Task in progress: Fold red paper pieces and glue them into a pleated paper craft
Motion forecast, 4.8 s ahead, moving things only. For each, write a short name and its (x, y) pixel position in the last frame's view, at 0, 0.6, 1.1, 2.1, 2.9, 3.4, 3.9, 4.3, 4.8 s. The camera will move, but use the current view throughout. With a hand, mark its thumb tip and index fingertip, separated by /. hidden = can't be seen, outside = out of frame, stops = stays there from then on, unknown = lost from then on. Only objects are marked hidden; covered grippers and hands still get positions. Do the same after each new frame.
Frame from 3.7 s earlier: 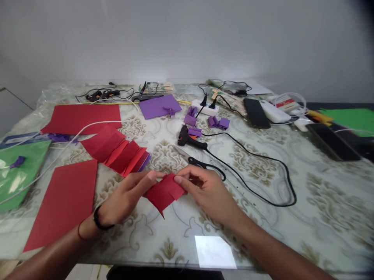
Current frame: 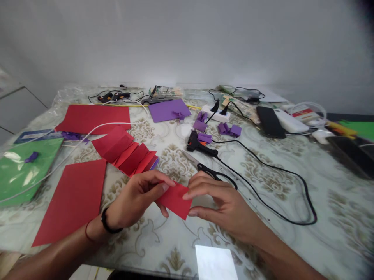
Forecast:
small folded red paper piece: (175, 199) (185, 194) (185, 189) (180, 185) (182, 211) (184, 219) (173, 197) (174, 196) (176, 192)
left hand: (172, 184)/(173, 186) (174, 200)/(176, 194) (171, 197)/(172, 194) (174, 196)/(170, 163) (171, 216)/(170, 213) (173, 219)/(178, 227) (173, 204)/(163, 176) (172, 200)/(166, 179) (178, 196)/(174, 191)
right hand: (185, 214)/(182, 202) (203, 201)/(195, 198) (199, 195)/(195, 193) (196, 187)/(194, 187) (197, 205)/(194, 201) (201, 212)/(197, 213) (192, 203)/(192, 208) (186, 198)/(188, 210) (180, 193)/(184, 202)

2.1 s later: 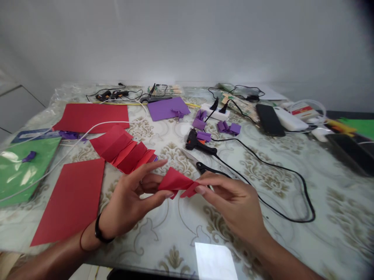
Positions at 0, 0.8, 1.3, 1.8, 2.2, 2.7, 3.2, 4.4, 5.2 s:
small folded red paper piece: (178, 183) (180, 209) (181, 218) (171, 195) (172, 194) (175, 190) (178, 186) (179, 187) (174, 191)
left hand: (172, 194)/(168, 162) (169, 215)/(167, 211) (171, 218)/(175, 226) (171, 203)/(160, 174) (170, 198)/(164, 178) (176, 194)/(173, 189) (178, 190)/(176, 199) (177, 194)/(179, 202) (177, 192)/(177, 196)
right hand: (194, 185)/(192, 185) (195, 204)/(192, 199) (199, 210)/(194, 212) (190, 201)/(189, 207) (184, 197)/(186, 208) (179, 191)/(183, 200) (178, 191)/(185, 203) (177, 193)/(182, 200) (181, 192)/(184, 201)

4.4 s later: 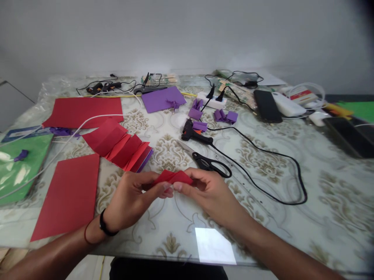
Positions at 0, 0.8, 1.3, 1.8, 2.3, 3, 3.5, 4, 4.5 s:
small folded red paper piece: (174, 178) (169, 182) (169, 182) (172, 192) (170, 189) (176, 166) (167, 177) (170, 187) (176, 176)
left hand: (171, 184)/(173, 192) (171, 183)/(172, 187) (171, 182)/(173, 185) (176, 195)/(175, 199) (173, 193)/(173, 195) (160, 175)/(145, 177) (169, 181)/(172, 179) (170, 193)/(169, 195) (161, 184)/(156, 185)
right hand: (171, 183)/(177, 190) (175, 182)/(178, 191) (177, 184)/(180, 190) (183, 198)/(185, 200) (192, 189)/(196, 192) (188, 170)/(191, 172) (178, 183)/(180, 183) (178, 200)/(176, 203) (183, 189)/(188, 196)

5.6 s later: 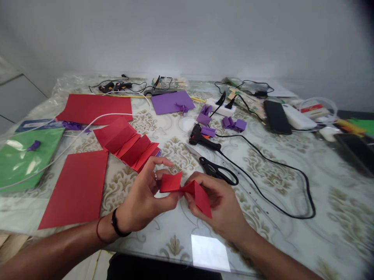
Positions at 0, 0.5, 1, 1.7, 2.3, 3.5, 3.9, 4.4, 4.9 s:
small folded red paper piece: (185, 191) (180, 180) (180, 182) (187, 181) (189, 181) (185, 188) (184, 188) (173, 177) (183, 189)
left hand: (182, 197)/(172, 168) (178, 187)/(162, 166) (180, 187)/(165, 167) (176, 188)/(163, 169) (181, 192)/(169, 162) (182, 197)/(175, 166) (180, 198)/(172, 172) (170, 186)/(162, 164) (178, 197)/(175, 172)
right hand: (186, 202)/(190, 199) (196, 193)/(198, 190) (183, 195)/(185, 185) (189, 192)/(197, 199) (188, 192)/(200, 199) (185, 199)/(194, 204) (191, 203)/(192, 202) (201, 186)/(207, 186) (180, 201)/(185, 204)

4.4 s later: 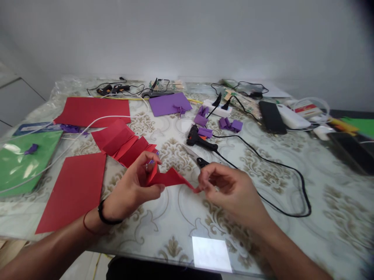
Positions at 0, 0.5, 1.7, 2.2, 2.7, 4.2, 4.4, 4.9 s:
small folded red paper piece: (171, 178) (180, 190) (184, 179) (189, 176) (190, 180) (177, 196) (173, 198) (171, 188)
left hand: (167, 187)/(159, 165) (175, 197)/(172, 173) (167, 190)/(164, 163) (167, 191)/(165, 165) (175, 187)/(177, 181) (176, 194)/(172, 192) (173, 189)/(162, 191) (170, 183)/(170, 174)
right hand: (198, 186)/(204, 186) (178, 201)/(183, 205) (190, 196)/(199, 197) (190, 187)/(195, 188) (187, 190)/(188, 191) (190, 192)/(181, 190) (193, 199)/(182, 202) (182, 203)/(185, 194)

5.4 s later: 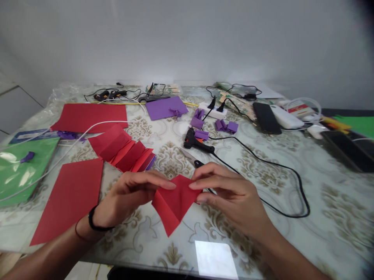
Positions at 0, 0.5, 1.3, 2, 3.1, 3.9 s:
small folded red paper piece: (174, 201) (170, 211) (168, 202) (163, 198) (170, 180) (165, 183)
left hand: (158, 194)/(173, 188) (172, 217)/(177, 203) (171, 210)/(172, 202) (164, 199)/(167, 196) (158, 186)/(160, 184) (168, 189)/(163, 187)
right hand: (194, 195)/(189, 187) (192, 204)/(189, 193) (193, 200)/(195, 198) (188, 196)/(196, 191) (195, 183)/(197, 189) (183, 191)/(183, 197)

